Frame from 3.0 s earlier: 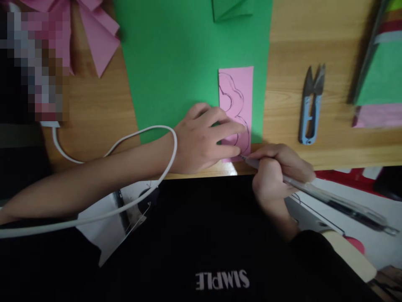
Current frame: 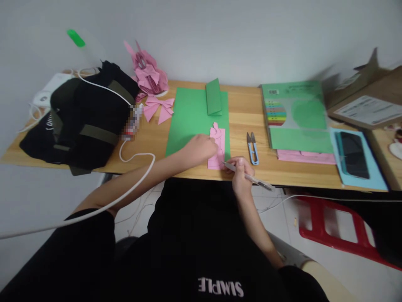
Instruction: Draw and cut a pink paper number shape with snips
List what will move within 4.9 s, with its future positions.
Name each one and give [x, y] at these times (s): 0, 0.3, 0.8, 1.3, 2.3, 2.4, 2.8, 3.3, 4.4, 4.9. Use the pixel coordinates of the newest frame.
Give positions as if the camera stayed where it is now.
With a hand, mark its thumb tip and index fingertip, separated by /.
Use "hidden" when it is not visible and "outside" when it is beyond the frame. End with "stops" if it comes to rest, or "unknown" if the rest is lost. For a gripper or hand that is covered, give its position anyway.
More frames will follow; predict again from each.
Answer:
clear white pen: [249, 177] [248, 177] [266, 170] [245, 160] [239, 155] stops
pink number-shaped paper template: [217, 139] [190, 112] [191, 120] [196, 126] [197, 130] [201, 136] [201, 137] [201, 138] [226, 167] [230, 165]
left hand: [208, 148]/[210, 153] [177, 118]/[178, 125] [183, 127]/[179, 127] [187, 129]/[181, 132] [187, 136]/[181, 138] [186, 138]/[182, 138] [185, 141]/[187, 139] [189, 138]/[189, 140] [210, 180]/[221, 185] [210, 157]/[215, 157]
right hand: [239, 157]/[227, 165] [240, 157]/[227, 166] [268, 146]/[244, 157] [239, 149]/[239, 142] [241, 143]/[231, 142] [241, 142]/[231, 142] [242, 142]/[232, 142] [241, 143]/[231, 142] [229, 160]/[239, 178] [233, 160]/[236, 174]

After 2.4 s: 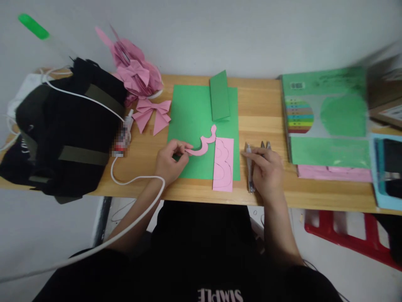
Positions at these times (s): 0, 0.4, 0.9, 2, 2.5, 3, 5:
pink number-shaped paper template: [205, 144] [206, 145] [206, 145] [236, 177] [240, 176] [233, 183] [265, 158]
left hand: [187, 154]/[182, 155] [186, 156]/[188, 155] [191, 154]/[191, 155] [216, 212]/[230, 222] [217, 183]/[223, 182] [225, 180]/[225, 185] unknown
right hand: [254, 157]/[241, 155] [254, 157]/[242, 155] [253, 158]/[241, 155] [239, 185]/[250, 206] [245, 190]/[248, 204] [237, 196]/[240, 207] unknown

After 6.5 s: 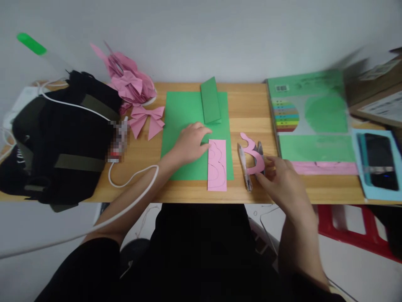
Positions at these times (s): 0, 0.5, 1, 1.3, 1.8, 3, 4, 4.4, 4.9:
pink rectangular paper with drawn outline: [217, 165] [217, 165] [217, 164] [218, 163] [222, 147] [207, 77] hidden hidden hidden
blue-handled thread snips: [261, 156] [261, 156] [263, 162] [266, 165] [267, 163] [343, 89] [242, 72] [247, 69] [263, 70]
left hand: [208, 146]/[211, 136] [212, 158]/[213, 141] [211, 159]/[213, 140] [212, 149]/[212, 146] [205, 123]/[205, 129] [196, 93]/[194, 119] unknown
right hand: [255, 171]/[262, 160] [256, 171]/[261, 158] [256, 175]/[268, 160] [257, 178]/[267, 166] [266, 176]/[271, 172] [269, 96]/[273, 120] unknown

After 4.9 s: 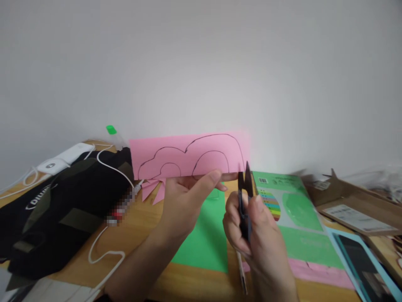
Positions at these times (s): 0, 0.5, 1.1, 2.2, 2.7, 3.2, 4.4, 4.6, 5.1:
pink rectangular paper with drawn outline: [190, 155] [193, 156] [192, 155] [192, 156] [196, 157] [201, 156] [191, 157] stops
left hand: [222, 169]/[221, 183] [226, 170]/[223, 185] [223, 172]/[222, 186] [225, 174]/[221, 181] [224, 173]/[221, 182] [225, 168]/[228, 186] [223, 173]/[223, 183] stops
right hand: [254, 193]/[233, 226] [257, 193]/[237, 229] [258, 192]/[239, 228] [256, 193]/[238, 228] [257, 191]/[238, 228] [255, 184]/[241, 220] [260, 195]/[241, 232] [257, 194]/[240, 230] [257, 193]/[240, 229]

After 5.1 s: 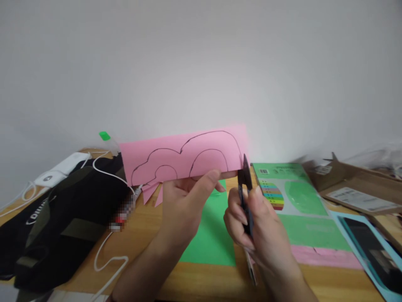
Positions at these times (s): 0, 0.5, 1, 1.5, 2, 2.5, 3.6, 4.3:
pink rectangular paper with drawn outline: [184, 154] [185, 155] [184, 155] [183, 156] [183, 156] [183, 156] [184, 157] [179, 162]
right hand: [254, 185]/[241, 223] [253, 185]/[242, 223] [256, 185]/[243, 226] [256, 186]/[243, 227] [261, 187]/[245, 230] [259, 186]/[246, 229] [256, 186]/[245, 227] [251, 189]/[244, 231]

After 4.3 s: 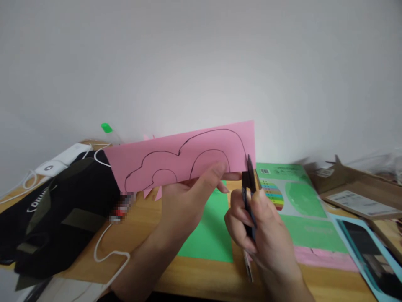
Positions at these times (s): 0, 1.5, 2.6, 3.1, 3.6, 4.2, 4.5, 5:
pink rectangular paper with drawn outline: [183, 157] [183, 160] [187, 160] [187, 161] [187, 160] [188, 161] [189, 163] [190, 164]
blue-handled thread snips: [250, 193] [252, 193] [255, 192] [255, 192] [255, 192] [255, 192] stops
left hand: [221, 162]/[222, 179] [223, 166]/[222, 181] [224, 169]/[223, 184] [226, 170]/[224, 187] [226, 168]/[225, 185] [225, 169]/[225, 188] [227, 171]/[224, 189] [229, 173]/[224, 191]
right hand: [256, 187]/[246, 229] [259, 184]/[251, 227] [265, 182]/[255, 225] [264, 182]/[255, 225] [260, 182]/[254, 224] [262, 182]/[258, 224] [266, 181]/[261, 224] [267, 181]/[260, 225]

